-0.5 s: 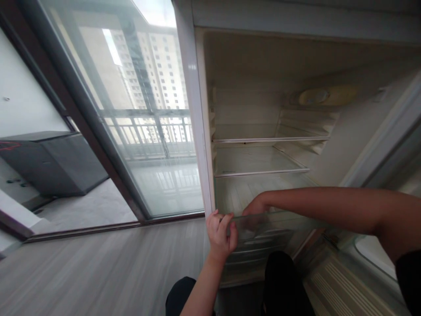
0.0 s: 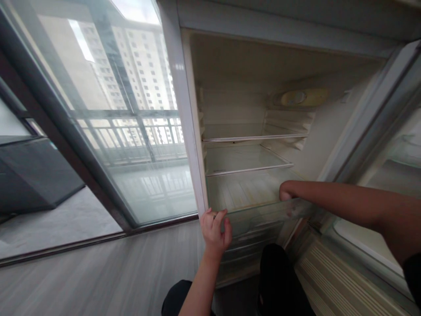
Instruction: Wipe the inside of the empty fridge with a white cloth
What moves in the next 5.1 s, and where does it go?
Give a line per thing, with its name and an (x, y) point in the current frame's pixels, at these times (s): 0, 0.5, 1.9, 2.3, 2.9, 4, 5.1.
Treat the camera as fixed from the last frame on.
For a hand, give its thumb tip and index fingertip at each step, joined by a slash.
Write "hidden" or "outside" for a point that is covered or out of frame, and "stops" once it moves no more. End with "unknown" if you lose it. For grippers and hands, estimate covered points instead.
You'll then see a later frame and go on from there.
white cloth: (294, 209) (220, 210) hidden hidden (299, 204) hidden (254, 177)
clear plastic fridge drawer: (253, 195) (255, 192) (256, 191) (260, 192) (259, 190) (249, 170) (249, 170)
left hand: (224, 218)/(228, 212) (224, 220)/(227, 212) (227, 217)/(226, 211) (227, 217)/(225, 209) (257, 226)/(260, 208) (235, 206)/(234, 195) (206, 199)/(203, 192)
right hand: (269, 201)/(277, 205) (213, 208)/(211, 210) unknown

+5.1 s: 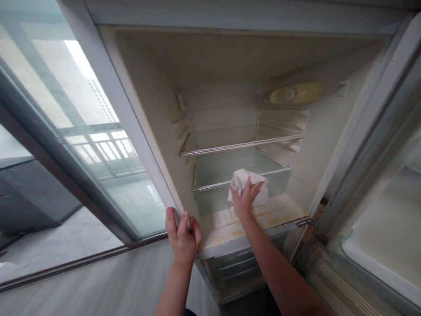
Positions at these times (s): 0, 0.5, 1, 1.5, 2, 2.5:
white cloth: (248, 186) (230, 200) (210, 215) (283, 202) (239, 223) (221, 235)
left hand: (192, 219)/(186, 214) (192, 220)/(187, 212) (192, 222)/(189, 215) (192, 223)/(192, 215) (191, 224)/(198, 215) (192, 226)/(199, 218)

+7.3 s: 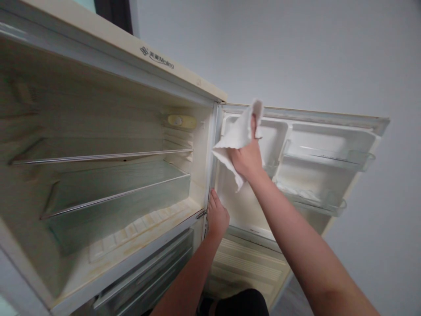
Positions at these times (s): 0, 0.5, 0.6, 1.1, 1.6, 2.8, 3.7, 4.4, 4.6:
white cloth: (237, 140) (222, 141) (223, 141) (239, 142) (261, 135) (255, 159) (256, 137) (241, 160) (238, 160)
right hand: (226, 143)/(232, 117) (214, 140)/(221, 117) (213, 139)/(222, 114) (235, 152)/(232, 131) (257, 151)/(247, 134) (262, 160)/(257, 156) (257, 134)/(255, 137) (238, 159)/(234, 153) (231, 156)/(225, 156)

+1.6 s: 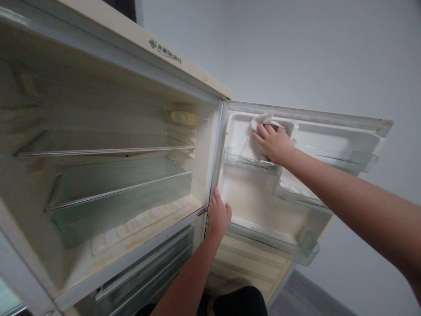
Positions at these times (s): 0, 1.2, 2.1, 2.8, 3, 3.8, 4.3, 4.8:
white cloth: (266, 133) (259, 158) (261, 136) (245, 158) (242, 157) (232, 154) (274, 163) (274, 192)
right hand: (261, 150)/(251, 132) (265, 159)/(260, 155) (263, 133)/(260, 135) (242, 156)/(238, 151) (235, 154)/(229, 154) (222, 169)/(215, 156) (271, 179)/(260, 165) (280, 200)/(286, 193)

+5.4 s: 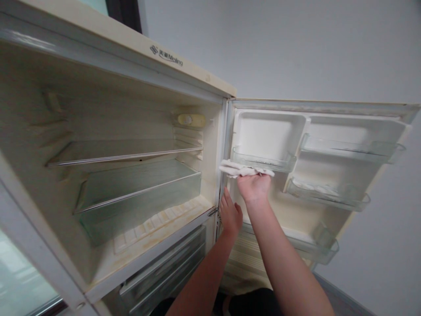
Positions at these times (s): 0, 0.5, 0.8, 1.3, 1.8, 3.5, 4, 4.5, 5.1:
white cloth: (246, 170) (262, 172) (273, 175) (244, 185) (259, 255) (253, 262) (294, 221) (347, 169) (339, 163)
left hand: (233, 204)/(224, 188) (233, 204)/(224, 188) (234, 204)/(224, 188) (236, 202)/(231, 191) (233, 233)/(241, 233) (261, 275)/(269, 267) (248, 222)/(248, 218) (252, 230)/(250, 226) (253, 231)/(251, 228)
right hand: (258, 162)/(254, 159) (283, 169)/(275, 167) (292, 170)/(282, 167) (258, 166)/(247, 163) unknown

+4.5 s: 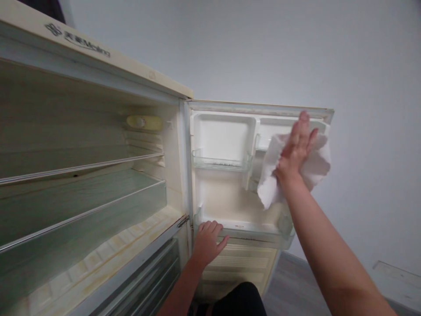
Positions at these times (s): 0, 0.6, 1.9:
right hand: (267, 146)/(273, 126) (280, 135)/(278, 125) unknown

